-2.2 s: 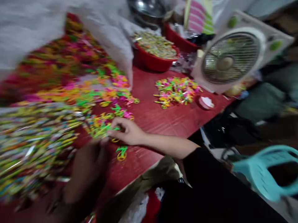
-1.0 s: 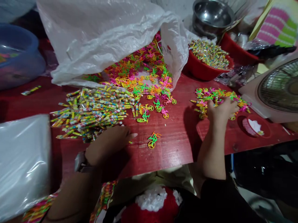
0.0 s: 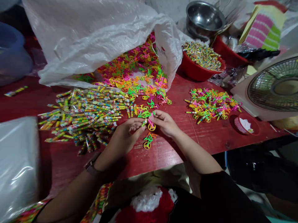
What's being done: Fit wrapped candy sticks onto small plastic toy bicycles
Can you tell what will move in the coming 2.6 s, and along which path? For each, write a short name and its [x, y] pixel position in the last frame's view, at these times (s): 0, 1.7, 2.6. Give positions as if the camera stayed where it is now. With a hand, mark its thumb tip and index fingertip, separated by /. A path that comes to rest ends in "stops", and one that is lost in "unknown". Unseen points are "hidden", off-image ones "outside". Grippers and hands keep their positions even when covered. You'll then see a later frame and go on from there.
left hand: [146, 128]/[145, 123] [117, 128]/[116, 130] [145, 122]/[145, 121]
right hand: [149, 120]/[151, 119] [169, 103]/[169, 98] [149, 116]/[150, 114]

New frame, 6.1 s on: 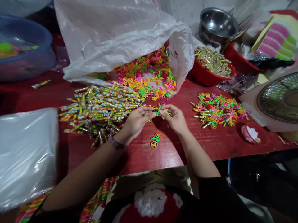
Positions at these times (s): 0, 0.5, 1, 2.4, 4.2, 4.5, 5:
yellow toy bicycle: [165, 113] [171, 119] [168, 137] stops
green toy bicycle with pink wheels: hidden [162, 109] [161, 108] [161, 117] hidden hidden hidden
green toy bicycle with pink and yellow wheels: hidden [148, 118] [148, 118] hidden [145, 121] [149, 118] [159, 114]
wrapped candy stick: [150, 112] [142, 111] [145, 105] [152, 120] hidden hidden hidden
wrapped candy stick: hidden hidden hidden hidden hidden [141, 106] [153, 114]
left hand: [156, 114]/[152, 109] [145, 102]/[137, 102] [149, 110]/[145, 105] [157, 122]/[156, 121] [137, 119]/[137, 120] [144, 111]/[144, 111] [155, 116]/[151, 119]
right hand: [160, 111]/[161, 108] [165, 129]/[162, 119] [165, 112]/[157, 108] [161, 117]/[165, 118] [145, 122]/[148, 119] [148, 123]/[148, 121] [160, 116]/[161, 115]

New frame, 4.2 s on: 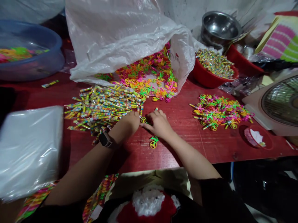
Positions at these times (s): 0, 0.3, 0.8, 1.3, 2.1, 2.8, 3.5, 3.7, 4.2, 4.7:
green toy bicycle with pink and yellow wheels: [145, 120] [149, 117] [158, 113] [159, 116] [158, 115] [221, 102] hidden hidden hidden hidden
orange toy bicycle with yellow wheels: hidden hidden hidden hidden hidden [160, 121] [165, 114] [162, 116] [158, 115] [210, 107]
wrapped candy stick: hidden [141, 106] [153, 113] [155, 116] [154, 117] hidden hidden hidden hidden hidden
wrapped candy stick: hidden hidden [147, 113] [148, 115] [149, 120] [143, 108] [154, 115] [158, 117] [156, 117] hidden
left hand: [137, 118]/[138, 120] [144, 111]/[144, 110] [154, 115]/[151, 118] [156, 118]/[153, 121] [152, 118]/[154, 118] [150, 109]/[149, 109] [155, 116]/[155, 118] [158, 119]/[156, 122] [158, 120]/[156, 120] [127, 114]/[128, 115]
right hand: [145, 122]/[148, 119] [148, 123]/[147, 121] [159, 115]/[160, 115] [162, 112]/[162, 116] [159, 113]/[163, 119] [168, 112]/[172, 112] [161, 114]/[164, 114] [162, 115]/[163, 114] [157, 114]/[160, 117] [204, 104]/[208, 104]

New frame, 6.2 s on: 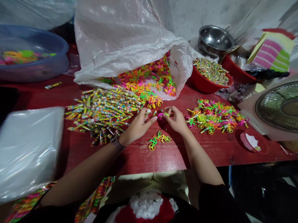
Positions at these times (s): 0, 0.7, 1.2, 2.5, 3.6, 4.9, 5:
tangled orange and pink toy bicycles: hidden hidden hidden hidden [153, 100] [163, 106] [154, 111]
wrapped candy stick: [148, 112] [151, 115] [157, 120] [157, 124] hidden hidden hidden
left hand: [156, 118]/[152, 114] [154, 117]/[155, 115] [159, 124]/[157, 125] [154, 128]/[153, 129] [148, 112]/[138, 115] [156, 119]/[154, 127] [157, 122]/[153, 131]
right hand: [164, 115]/[169, 116] [157, 119]/[158, 115] [162, 115]/[162, 118] [160, 115]/[164, 123] unknown

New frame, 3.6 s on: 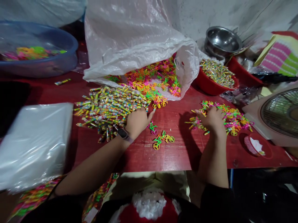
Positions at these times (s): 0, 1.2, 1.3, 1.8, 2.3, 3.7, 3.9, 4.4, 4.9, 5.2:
tangled orange and pink toy bicycles: [159, 101] [170, 107] [161, 112] [161, 114] [173, 111] [169, 122] [166, 118] [166, 119] [167, 120] [169, 121]
left hand: [154, 112]/[144, 114] [161, 120]/[159, 127] [162, 123]/[158, 131] [165, 123]/[159, 127] [163, 116]/[158, 117] [165, 122]/[161, 121] [162, 118]/[157, 118] [166, 121]/[158, 118] [165, 125]/[160, 121] [166, 122]/[160, 121]

